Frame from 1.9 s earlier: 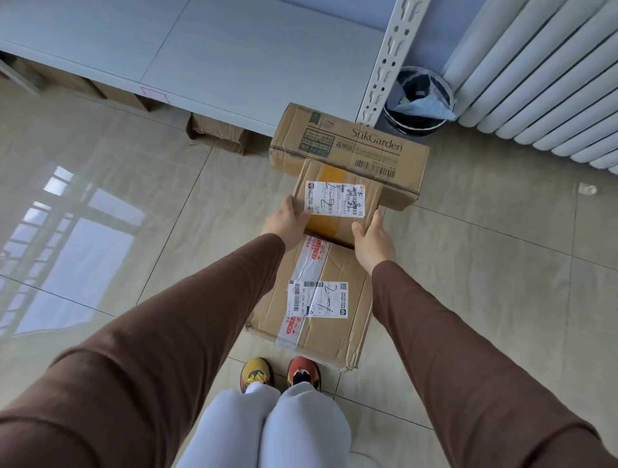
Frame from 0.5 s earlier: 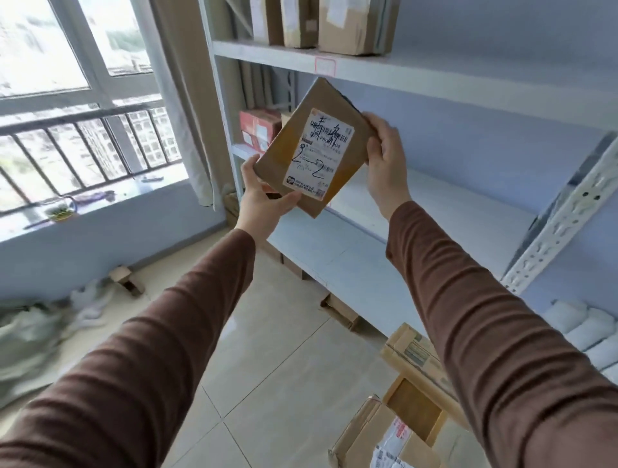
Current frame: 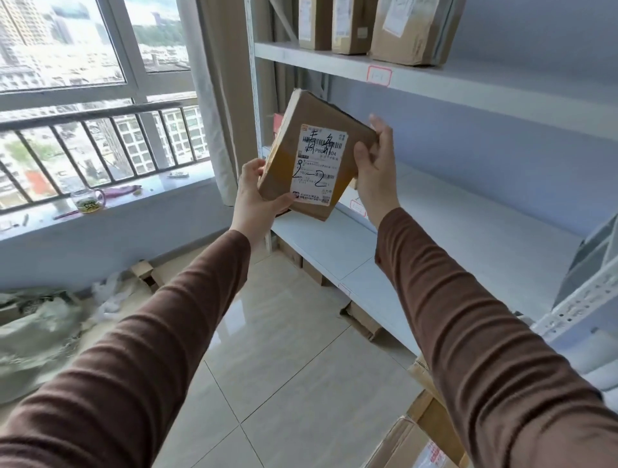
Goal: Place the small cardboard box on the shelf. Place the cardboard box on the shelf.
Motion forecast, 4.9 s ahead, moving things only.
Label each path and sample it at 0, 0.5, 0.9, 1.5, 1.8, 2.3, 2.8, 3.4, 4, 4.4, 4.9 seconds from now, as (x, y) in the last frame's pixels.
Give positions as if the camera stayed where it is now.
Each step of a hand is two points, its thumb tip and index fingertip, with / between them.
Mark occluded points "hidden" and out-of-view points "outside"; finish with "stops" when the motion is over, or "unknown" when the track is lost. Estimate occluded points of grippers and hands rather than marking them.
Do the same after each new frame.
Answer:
small cardboard box with yellow tape: (317, 154) (173, 167) outside hidden hidden hidden hidden hidden hidden hidden hidden
left hand: (293, 195)/(268, 164) (175, 212)/(144, 184) outside unknown
right hand: (353, 138)/(361, 115) (192, 181)/(212, 160) outside outside unknown

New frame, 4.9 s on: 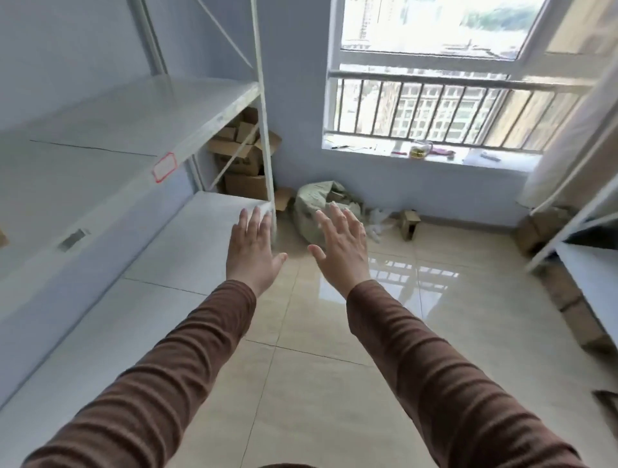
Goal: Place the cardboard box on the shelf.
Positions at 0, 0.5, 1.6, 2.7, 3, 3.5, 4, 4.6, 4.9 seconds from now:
left hand: (284, 251)/(264, 210) (580, 382)/(569, 323) outside outside outside outside outside outside outside
right hand: (312, 247)/(320, 213) outside outside outside outside unknown

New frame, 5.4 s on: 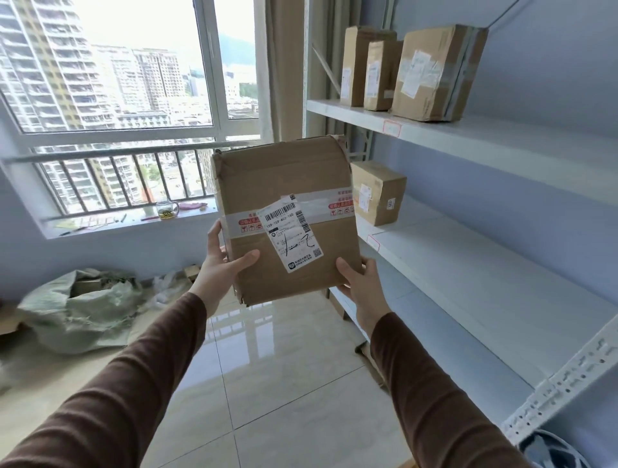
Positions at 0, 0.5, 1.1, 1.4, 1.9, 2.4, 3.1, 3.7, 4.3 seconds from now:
large cardboard box with red-and-white tape: (289, 220) (112, 187) outside outside outside hidden hidden hidden hidden
left hand: (258, 254)/(229, 219) (89, 233)/(70, 218) outside outside outside unknown
right hand: (337, 261)/(348, 258) (190, 224)/(204, 218) outside outside outside outside unknown

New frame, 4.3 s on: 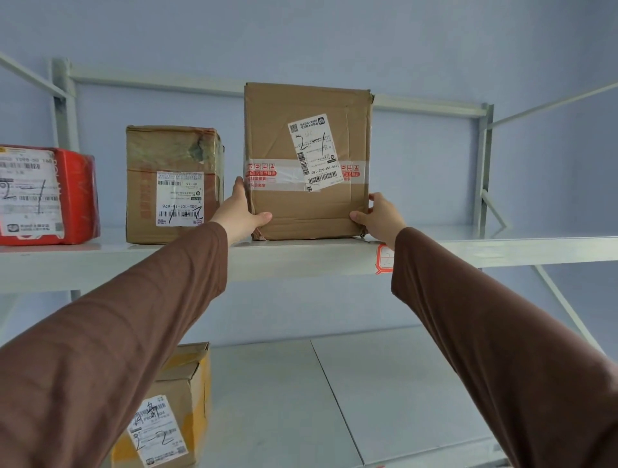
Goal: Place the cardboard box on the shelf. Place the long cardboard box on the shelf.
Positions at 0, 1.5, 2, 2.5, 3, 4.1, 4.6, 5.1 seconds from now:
large cardboard box with red-and-white tape: (307, 162) (299, 208) hidden hidden hidden hidden hidden hidden
left hand: (271, 212)/(236, 174) outside/(572, 379) unknown
right hand: (350, 212)/(366, 197) outside unknown

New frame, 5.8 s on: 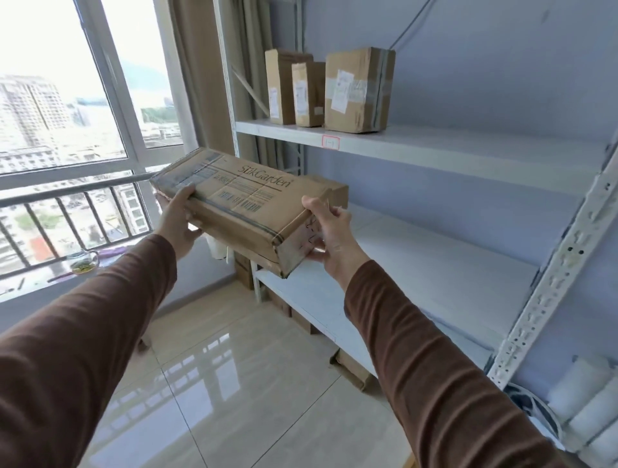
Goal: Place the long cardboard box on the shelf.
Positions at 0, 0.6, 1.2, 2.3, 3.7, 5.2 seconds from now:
long SilkGarden cardboard box: (241, 207) (221, 194) (177, 170) (98, 207) hidden hidden
left hand: (197, 184)/(193, 191) (212, 186)/(223, 200) (165, 173)/(197, 185) (109, 225)/(79, 206) unknown
right hand: (302, 203)/(323, 211) (258, 171)/(296, 184) (216, 184)/(223, 175) (116, 224)/(128, 201) unknown

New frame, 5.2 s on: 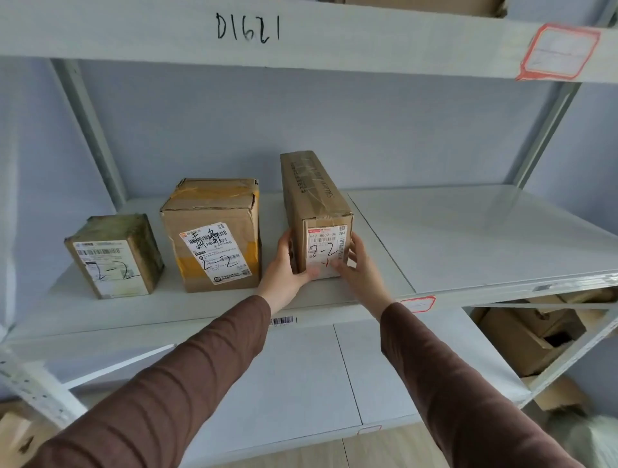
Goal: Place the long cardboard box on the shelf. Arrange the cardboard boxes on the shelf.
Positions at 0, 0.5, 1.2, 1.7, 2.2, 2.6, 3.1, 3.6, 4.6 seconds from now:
large cardboard box with red-and-white tape: (425, 7) (425, 7) (425, 7) (425, 7) (425, 7) (425, 7) (425, 7) (425, 7) outside
left hand: (321, 269)/(293, 228) (292, 264)/(261, 193) outside outside outside outside outside outside outside
right hand: (331, 261)/(345, 233) (295, 223)/(315, 184) outside outside outside outside outside outside outside

